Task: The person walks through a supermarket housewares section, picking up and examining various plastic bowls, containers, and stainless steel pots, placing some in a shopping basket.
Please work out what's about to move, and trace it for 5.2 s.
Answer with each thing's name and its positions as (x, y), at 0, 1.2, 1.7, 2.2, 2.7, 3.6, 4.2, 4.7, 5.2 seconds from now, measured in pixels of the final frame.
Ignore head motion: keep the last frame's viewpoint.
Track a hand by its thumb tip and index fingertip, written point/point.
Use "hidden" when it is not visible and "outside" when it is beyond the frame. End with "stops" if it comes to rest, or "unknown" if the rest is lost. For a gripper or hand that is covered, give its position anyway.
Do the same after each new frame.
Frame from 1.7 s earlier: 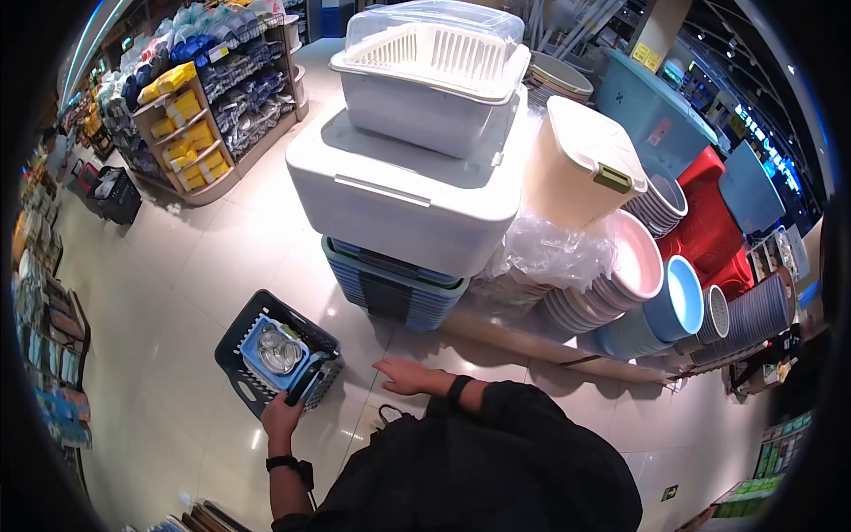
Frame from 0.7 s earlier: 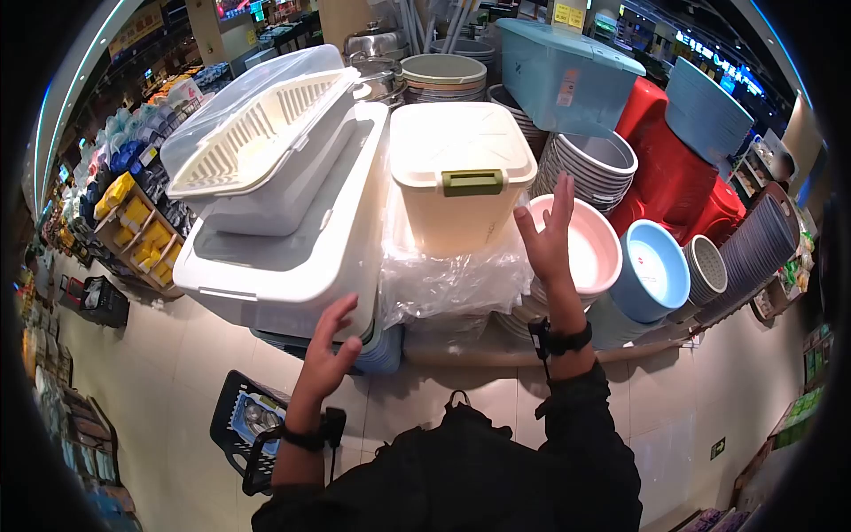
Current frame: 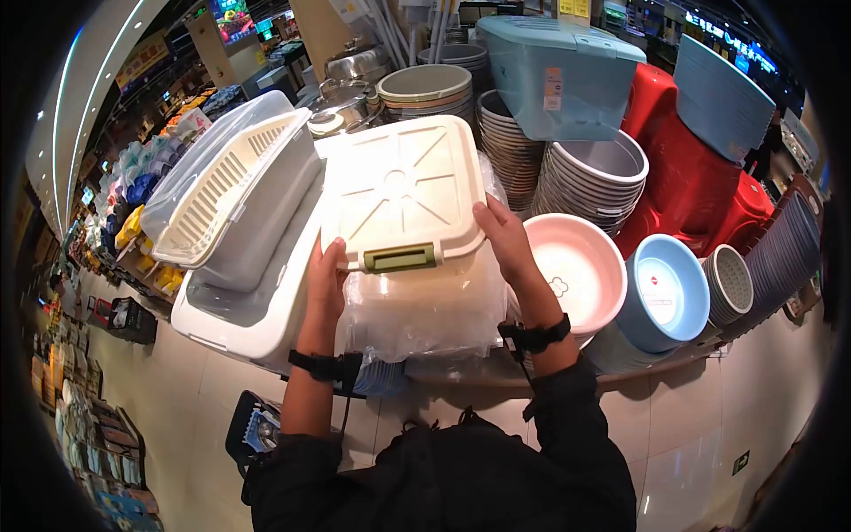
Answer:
dark wheeled shopping basket: (254, 432) (248, 451) (248, 444) (244, 430) (237, 419) (219, 401) (215, 378) (220, 363) (221, 350)
cream storage box with green latch: (404, 206) (373, 237) stops
left hand: (338, 236)/(343, 228) (274, 461)/(273, 456) (271, 475)/(266, 474) (252, 469)/(259, 482) (247, 456)/(251, 470) (218, 433)/(225, 442) (206, 406)/(210, 415) (205, 403)/(206, 410) (205, 385)/(206, 392)
right hand: (481, 202)/(466, 196) (335, 445)/(325, 411) (231, 416)/(206, 388) (252, 357)/(241, 326) (222, 409)/(211, 392) (239, 449)/(245, 439) (217, 426)/(225, 418) (211, 420)/(221, 415) (212, 404)/(221, 400)

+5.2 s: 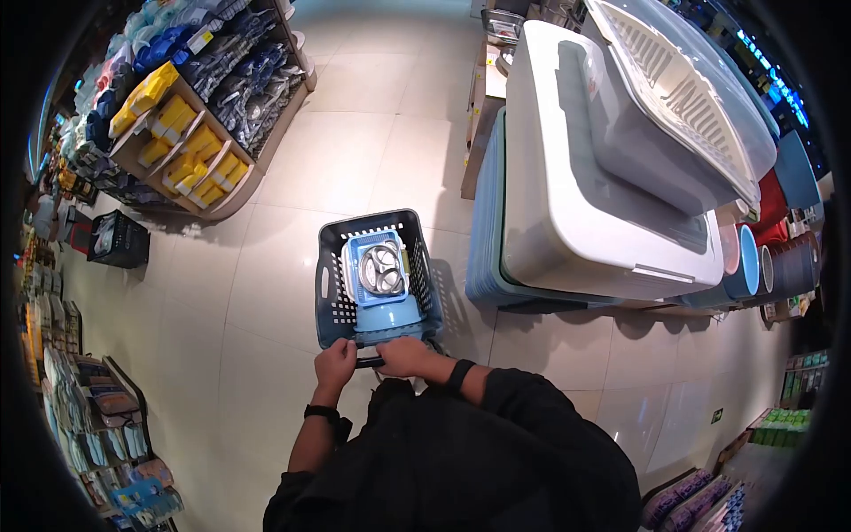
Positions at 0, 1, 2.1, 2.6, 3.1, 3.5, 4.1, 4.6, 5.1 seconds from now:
dark wheeled shopping basket: (378, 278) (363, 245) (377, 197) (375, 167) (379, 144) (388, 135) (386, 120) (387, 96) (386, 77)
left hand: (351, 342)/(347, 352) (352, 289)/(348, 295) (333, 235)/(328, 245) (349, 196)/(343, 205) (360, 199)/(358, 189) (358, 183)/(349, 177) (365, 162)/(355, 158) (382, 134)/(372, 133) (385, 110)/(376, 111)
right hand: (377, 370)/(386, 358) (380, 316)/(385, 304) (355, 263)/(361, 254) (368, 230)/(376, 216) (374, 192)/(385, 170) (370, 182)/(378, 176) (376, 163)/(383, 158) (392, 137)/(402, 130) (393, 113)/(404, 112)

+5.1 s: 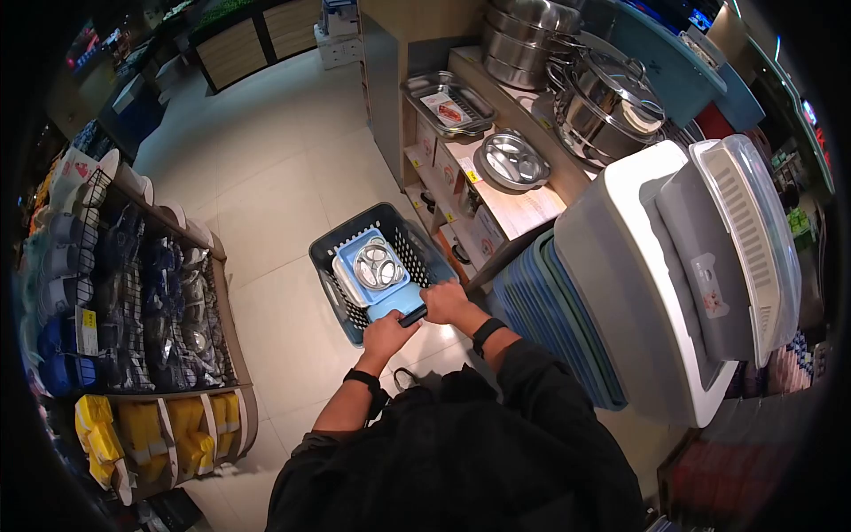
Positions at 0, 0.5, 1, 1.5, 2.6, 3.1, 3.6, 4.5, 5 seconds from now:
dark wheeled shopping basket: (376, 269) (378, 242) (377, 221) (363, 215) (339, 174) (337, 147) (330, 137) (319, 114) (406, 3)
left hand: (420, 325)/(399, 320) (397, 307)/(378, 305) (382, 291)/(364, 288) (372, 285)/(355, 282) (357, 226)/(345, 223) (343, 198)/(331, 198) (333, 184)/(321, 186) (319, 146)/(311, 145) outside
right hand: (426, 317)/(431, 303) (409, 299)/(409, 289) (394, 278)/(392, 274) (384, 276)/(384, 268) (372, 217)/(375, 209) (354, 191)/(356, 184) (340, 182)/(339, 165) outside outside

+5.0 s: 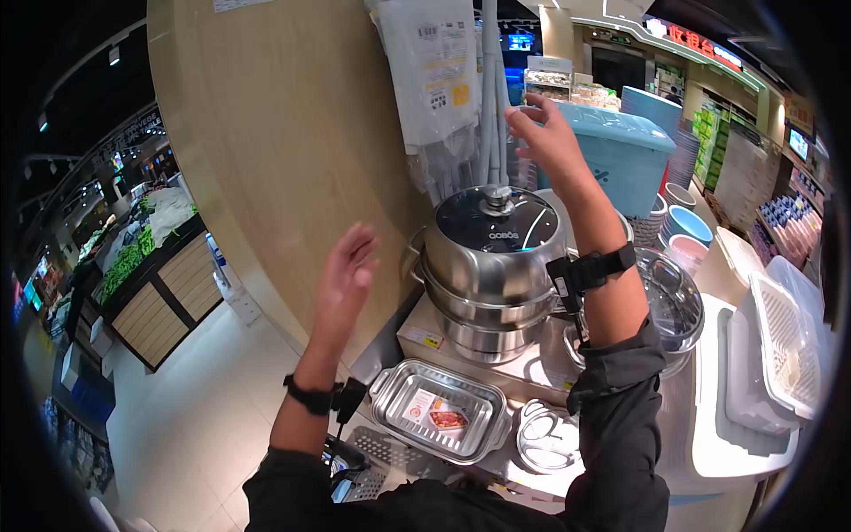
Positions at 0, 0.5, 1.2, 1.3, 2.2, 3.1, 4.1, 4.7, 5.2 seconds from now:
dark wheeled shopping basket: (351, 472) (351, 472) (351, 472) (351, 472) (318, 467) (292, 450) (299, 461) (309, 478) (300, 483)
left hand: (369, 270)/(360, 228) (416, 175)/(389, 158) (401, 206)/(405, 193) (394, 227)/(402, 214) (332, 468)/(320, 464) (318, 460)/(313, 465) (283, 462)/(278, 467) (302, 480)/(298, 483) (310, 489)/(305, 491)
right hand: (507, 112)/(526, 101) (458, 104)/(490, 94) (469, 109)/(488, 99) (473, 109)/(490, 96) (498, 222)/(498, 194) (422, 470)/(429, 452) outside outside outside

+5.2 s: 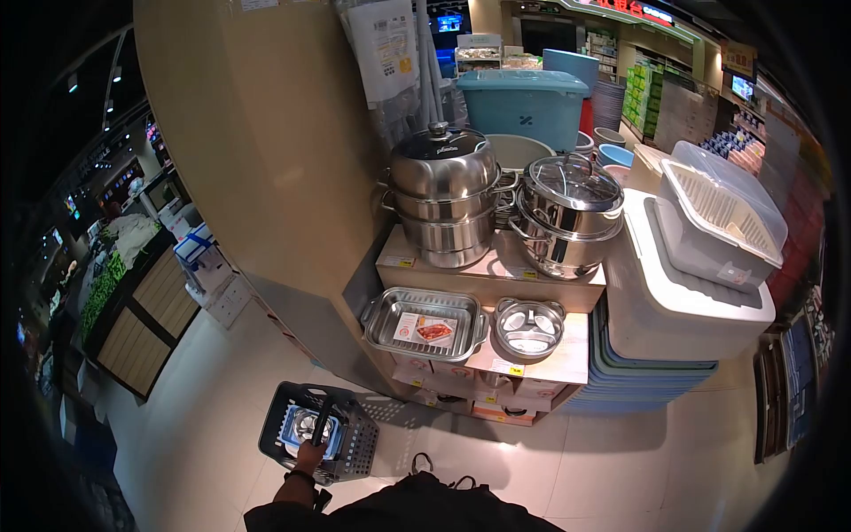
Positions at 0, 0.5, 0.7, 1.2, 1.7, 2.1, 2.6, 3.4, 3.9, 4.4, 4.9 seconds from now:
dark wheeled shopping basket: (316, 432) (298, 432) (284, 427) (268, 421) (285, 416) (292, 410) (280, 408) (264, 404) (254, 398) (252, 376) (245, 359)
left hand: (326, 445)/(321, 449) (332, 449)/(326, 449) (328, 448)/(326, 450) (326, 440)/(323, 442) (349, 444)/(344, 445) (345, 440)/(336, 437) (330, 445)/(325, 444) (313, 438)/(309, 437) (296, 434)/(293, 433) (278, 427)/(275, 426) (265, 412)/(262, 411)
right hand: (529, 509)/(530, 516) (541, 512)/(547, 512) (530, 505)/(534, 511) (366, 431)/(360, 406) (348, 427)/(340, 421) (349, 426)/(347, 422) (333, 428)/(332, 427) (322, 429)/(322, 424) (307, 428)/(311, 422) (283, 420)/(286, 416) (272, 405)/(274, 402)

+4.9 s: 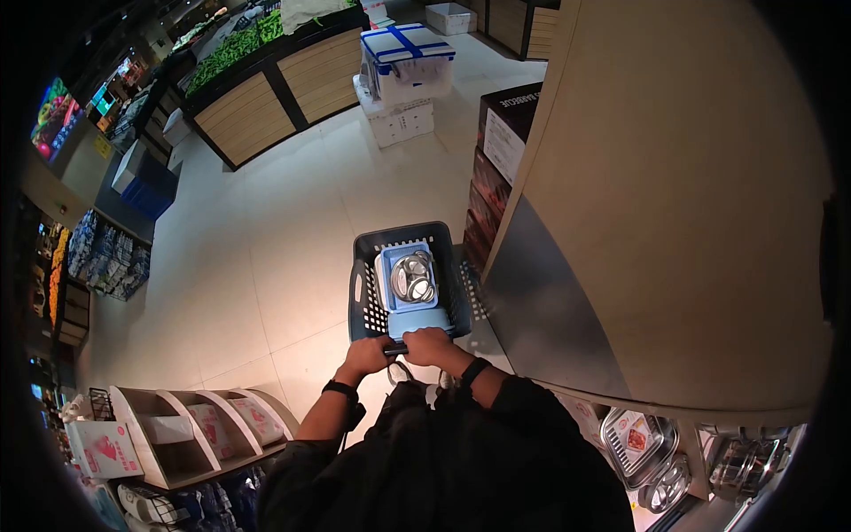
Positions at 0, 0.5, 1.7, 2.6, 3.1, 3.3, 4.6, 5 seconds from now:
dark wheeled shopping basket: (410, 281) (396, 250) (391, 220) (394, 175) (401, 153) (404, 145) (440, 113) (452, 105)
left hand: (394, 356)/(389, 345) (400, 312)/(397, 306) (387, 286)/(383, 279) (379, 230)/(384, 218) (377, 198)/(383, 192) (373, 190)/(379, 186) (395, 134)/(403, 135) (412, 122)/(419, 122)
right hand: (409, 355)/(412, 347) (417, 312)/(419, 305) (404, 282)/(409, 280) (391, 230)/(398, 229) (390, 198)/(397, 201) (384, 193)/(390, 195) (403, 142)/(411, 146) (420, 128)/(428, 130)

